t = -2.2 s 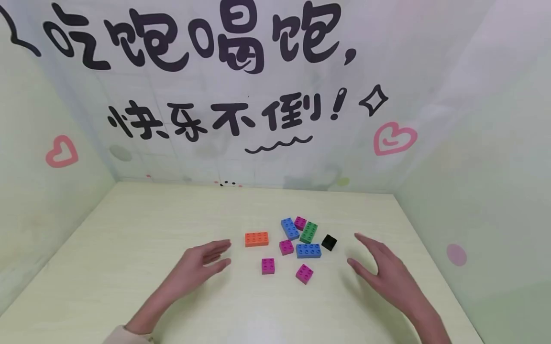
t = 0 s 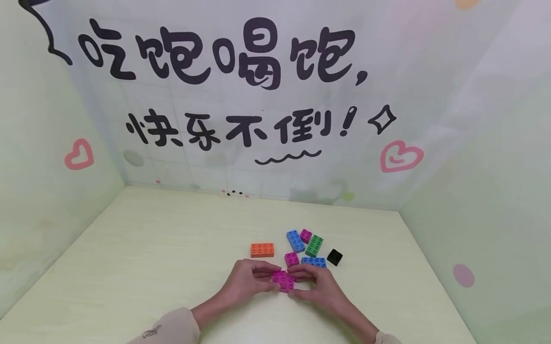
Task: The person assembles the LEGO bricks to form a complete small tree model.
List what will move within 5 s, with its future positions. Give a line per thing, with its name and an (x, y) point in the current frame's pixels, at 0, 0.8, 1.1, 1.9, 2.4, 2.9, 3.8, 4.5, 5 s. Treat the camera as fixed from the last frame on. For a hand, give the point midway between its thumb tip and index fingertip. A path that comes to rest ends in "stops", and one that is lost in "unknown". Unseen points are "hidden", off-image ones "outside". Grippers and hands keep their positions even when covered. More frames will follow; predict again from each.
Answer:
small magenta square brick: (280, 278) (286, 279) (287, 278) (287, 279) (290, 283) (290, 284) (285, 287) stops
small magenta square brick: (292, 259) (292, 259) (292, 259) (292, 259) (293, 259) (293, 260) (287, 279) stops
left hand: (281, 280) (289, 283) (289, 283) (288, 280) (296, 256) (297, 262) (291, 283) stops

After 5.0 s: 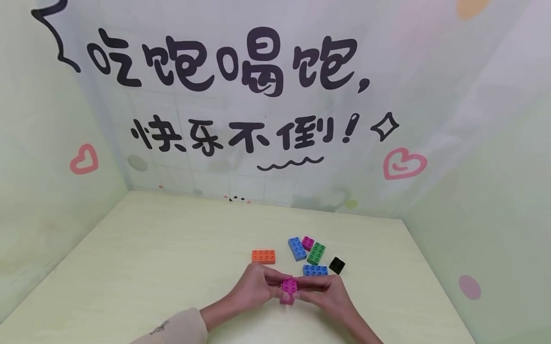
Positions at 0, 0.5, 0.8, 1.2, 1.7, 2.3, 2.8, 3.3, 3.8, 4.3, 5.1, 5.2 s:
orange rectangular brick: (263, 257) (263, 257) (263, 257) (263, 257) (266, 256) (275, 261) (279, 279) (278, 279) (277, 277) (277, 279) (278, 273) (278, 273)
left hand: (292, 290) (291, 289) (289, 280) (263, 246) (264, 255) (274, 266) (278, 282) (280, 283) (288, 283) (286, 284) (292, 277) (293, 278)
right hand: (295, 288) (294, 288) (293, 290) (293, 291) (294, 290) (293, 288) (292, 287) (289, 283) (286, 284) (287, 286) (297, 281) (306, 276)

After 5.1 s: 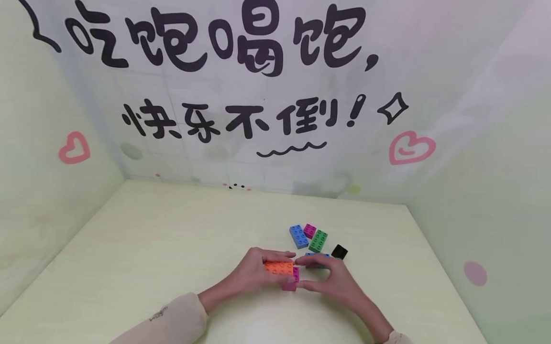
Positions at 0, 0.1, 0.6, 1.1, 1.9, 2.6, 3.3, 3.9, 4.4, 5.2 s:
blue rectangular brick: (317, 261) (317, 261) (317, 261) (318, 262) (317, 264) (315, 264) (310, 269) (309, 273) stops
left hand: (294, 270) (295, 271) (295, 278) (296, 280) (296, 282) (296, 283) (295, 283) (296, 282) (297, 283) (298, 275)
right hand: (299, 274) (308, 268) (316, 262) (313, 266) (311, 267) (310, 265) (304, 269) (304, 274) (302, 278) (300, 279)

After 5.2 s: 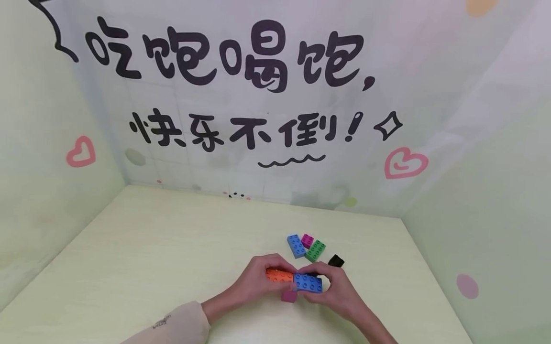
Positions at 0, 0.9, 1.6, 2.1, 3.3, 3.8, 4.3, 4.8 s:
blue rectangular brick: (296, 246) (296, 246) (296, 246) (298, 246) (296, 253) (292, 252) (292, 250) (296, 266)
left hand: (297, 281) (296, 282) (297, 279) (299, 246) (296, 253) (289, 252) (288, 251) (291, 265)

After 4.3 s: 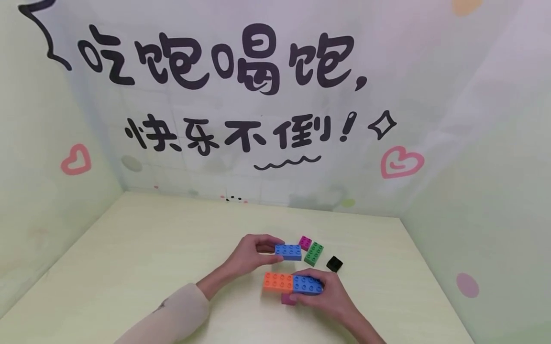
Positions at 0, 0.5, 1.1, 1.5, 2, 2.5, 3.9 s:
orange rectangular brick: (278, 282) (277, 283) (274, 277) (273, 277) (271, 275) stops
blue rectangular brick: (288, 251) (293, 267) (289, 272) stops
left hand: (284, 253) (288, 267) (285, 273) (285, 276) (282, 277) (285, 276) (295, 276)
right hand: (293, 288) (295, 281) (297, 281) (297, 282) (296, 282) (298, 281) (298, 277)

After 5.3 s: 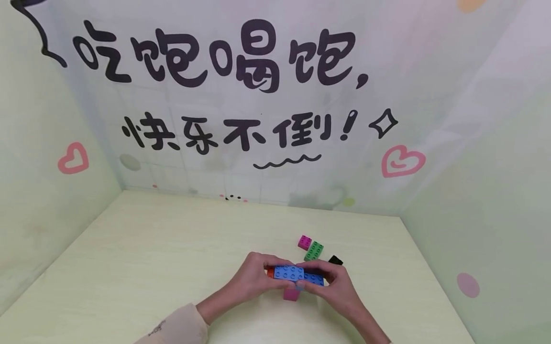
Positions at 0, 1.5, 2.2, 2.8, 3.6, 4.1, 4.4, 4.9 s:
small black square brick: (336, 261) (334, 264) (332, 259) (312, 276) stops
right hand: (301, 276) (339, 261) (337, 261) (318, 276) (315, 281) (312, 279) (308, 277) (308, 278)

